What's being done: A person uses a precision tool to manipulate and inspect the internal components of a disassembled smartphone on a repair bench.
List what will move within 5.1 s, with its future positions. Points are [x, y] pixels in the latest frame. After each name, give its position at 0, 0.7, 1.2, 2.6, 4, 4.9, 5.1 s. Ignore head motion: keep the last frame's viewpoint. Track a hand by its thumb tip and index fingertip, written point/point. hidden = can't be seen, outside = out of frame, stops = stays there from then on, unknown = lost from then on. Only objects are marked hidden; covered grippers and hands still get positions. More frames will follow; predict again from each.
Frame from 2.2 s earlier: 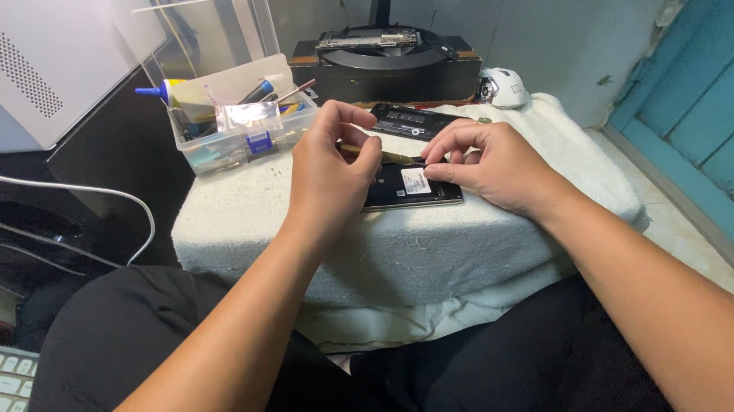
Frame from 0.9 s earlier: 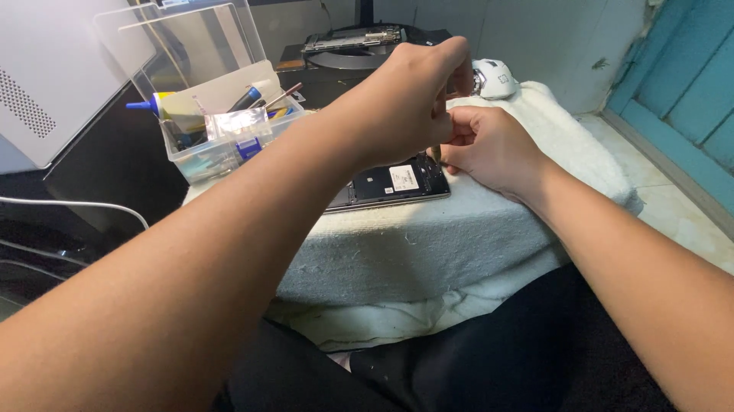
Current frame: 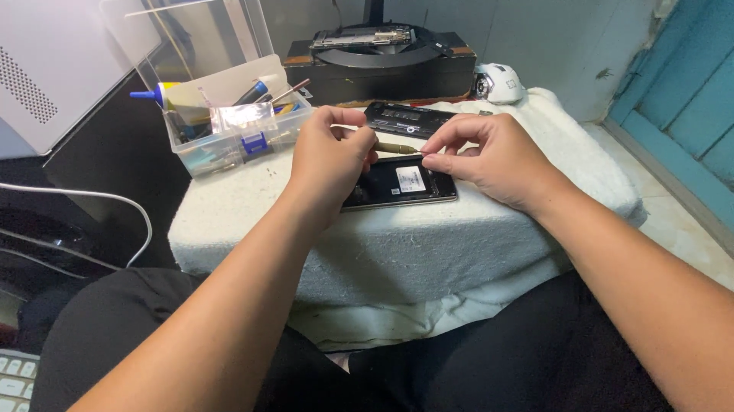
brass precision screwdriver: [376, 145] [375, 147] [396, 112] [449, 126] hidden [253, 130] [213, 147]
left hand: [373, 141]/[364, 122] [368, 141]/[364, 120] [388, 103]/[394, 82] [465, 116]/[464, 112] [455, 121]/[470, 115] [256, 124]/[263, 108] [213, 137]/[215, 124]
right hand: [428, 165]/[425, 151] [425, 168]/[427, 155] [442, 158]/[421, 135] [471, 152]/[443, 141] [466, 149]/[442, 139] [437, 157]/[427, 144] [435, 157]/[427, 146]

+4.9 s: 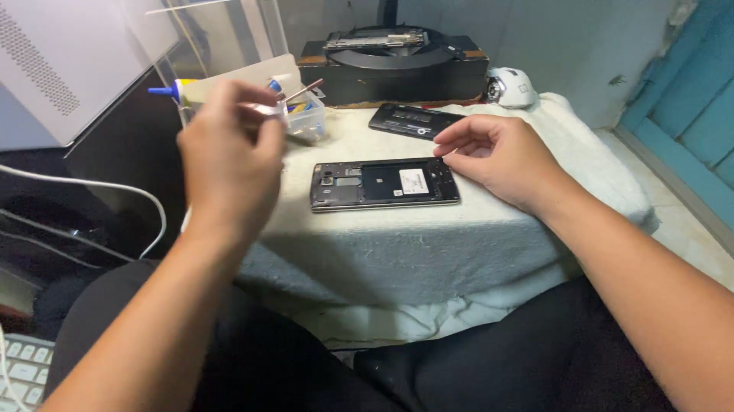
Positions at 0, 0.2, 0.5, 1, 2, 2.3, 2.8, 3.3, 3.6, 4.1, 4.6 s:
brass precision screwdriver: [266, 127] [226, 143] [230, 150] [277, 134] [379, 150] [378, 150] [380, 151] [379, 152] [381, 151] [425, 119] [445, 128]
left hand: [269, 122]/[276, 106] [227, 133]/[229, 121] [231, 137]/[235, 126] [286, 121]/[273, 100] [378, 147]/[376, 113] [378, 148]/[375, 115] [379, 147]/[375, 114] [379, 145]/[375, 114] [380, 145]/[379, 115] [417, 116]/[438, 87] [453, 119]/[468, 94]
right hand: [445, 158]/[436, 146] [443, 159]/[436, 147] [444, 159]/[437, 146] [440, 152]/[433, 143] [433, 170]/[432, 161] [432, 170]/[434, 160] [432, 175]/[435, 162] [431, 174]/[434, 162] [434, 182]/[432, 154] [478, 151]/[445, 129] [473, 150]/[449, 131]

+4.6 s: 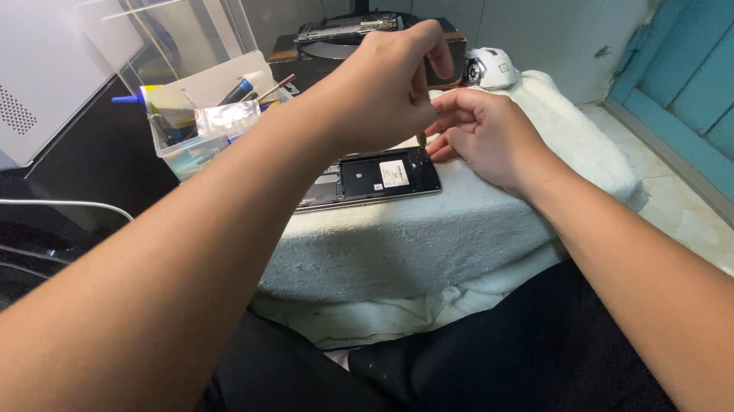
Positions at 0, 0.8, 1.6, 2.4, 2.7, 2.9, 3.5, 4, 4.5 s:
brass precision screwdriver: [419, 114] [427, 118] [426, 122] [188, 167] [194, 171] [194, 172] [269, 133] [356, 134] [359, 136]
left hand: [426, 104]/[439, 77] [429, 102]/[441, 87] [422, 103]/[443, 88] [186, 161]/[176, 154] [187, 163]/[183, 158] [187, 163]/[181, 158] [264, 118]/[254, 115] [355, 122]/[352, 120] [361, 124]/[358, 123]
right hand: [452, 135]/[426, 117] [452, 141]/[422, 128] [423, 197]/[412, 157] [423, 194]/[411, 148] [425, 193]/[412, 147] [425, 192]/[411, 148] [424, 194]/[416, 142] [425, 197]/[422, 128] [425, 197]/[422, 128]

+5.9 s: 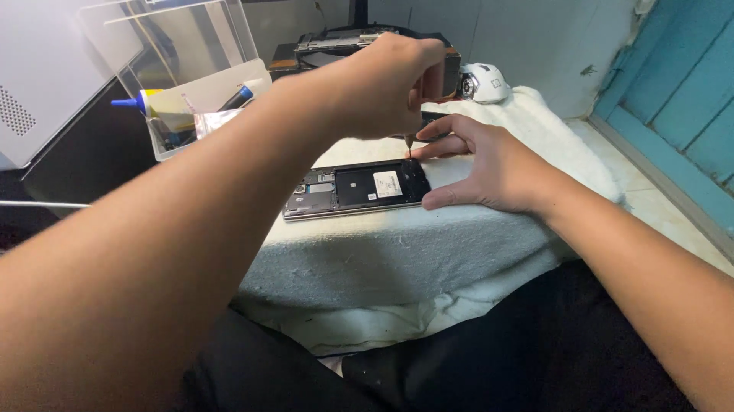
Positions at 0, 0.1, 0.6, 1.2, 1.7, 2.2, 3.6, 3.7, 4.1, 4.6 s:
brass precision screwdriver: [411, 112] [413, 113] [413, 115] [406, 116] [410, 121] hidden [228, 153] [279, 145] [356, 141] [358, 142]
left hand: [413, 123]/[430, 100] [413, 119]/[433, 102] [425, 98]/[432, 101] [428, 118]/[411, 115] [419, 109]/[432, 99] [330, 91]/[347, 70] [219, 143]/[202, 129] [272, 132]/[260, 120] [352, 133]/[346, 124] [356, 132]/[351, 127]

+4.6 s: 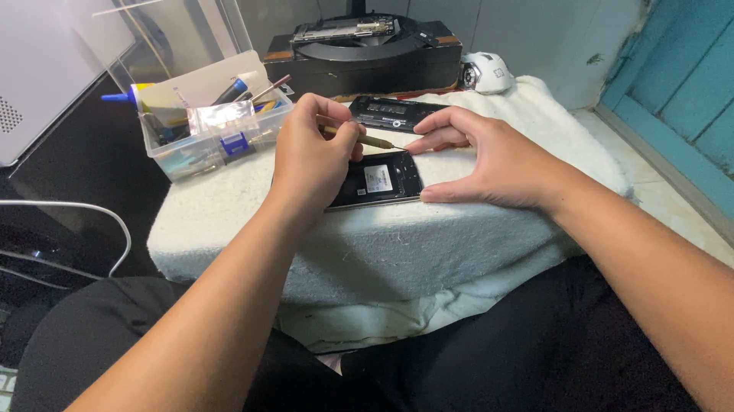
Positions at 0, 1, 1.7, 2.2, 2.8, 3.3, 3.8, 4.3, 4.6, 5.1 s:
brass precision screwdriver: [353, 136] [371, 116] [368, 116] [376, 132] [375, 135] [376, 135] [377, 136] [374, 130] [374, 108] [386, 104]
left hand: [351, 126]/[346, 120] [367, 106]/[365, 83] [364, 108]/[359, 83] [377, 119]/[360, 107] [373, 126]/[359, 103] [374, 126]/[362, 104] [382, 122]/[362, 110] [370, 117]/[357, 102] [368, 94]/[369, 68] [386, 100]/[389, 68]
right hand: [423, 199]/[418, 138] [423, 199]/[418, 139] [422, 200]/[418, 139] [428, 162]/[425, 160] [428, 165]/[428, 163] [426, 167]/[430, 163] [429, 165]/[434, 169] [423, 172]/[414, 146] [416, 202]/[407, 154] [416, 203]/[408, 155]

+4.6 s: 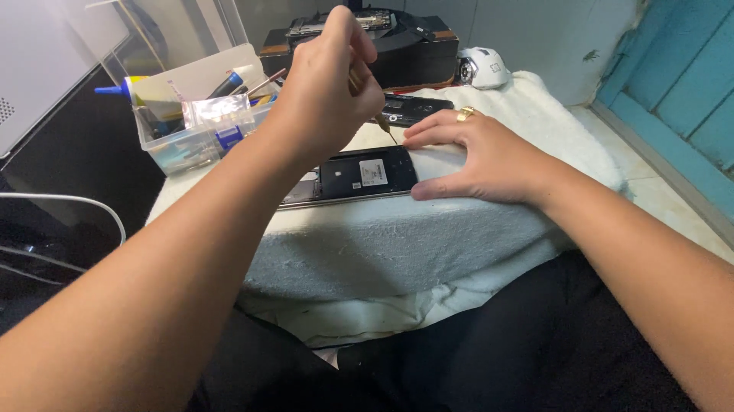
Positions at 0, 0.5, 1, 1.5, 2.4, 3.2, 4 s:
brass precision screwdriver: [369, 101] [382, 98] [403, 101] [401, 103] [324, 121] [223, 143] hidden
opened smartphone with white label: [344, 177] [344, 177] [342, 179] [342, 178] [339, 172] [329, 177] [332, 176]
left hand: [363, 87]/[365, 60] [382, 93]/[385, 61] [400, 92]/[426, 89] [410, 83]/[410, 87] [319, 103]/[324, 92] [209, 130]/[196, 121] [310, 194]/[307, 176]
right hand: [412, 195]/[403, 148] [412, 196]/[404, 149] [414, 196]/[404, 154] [414, 194]/[404, 149] [414, 193]/[401, 140] [364, 198]/[357, 146] [430, 143]/[432, 86]

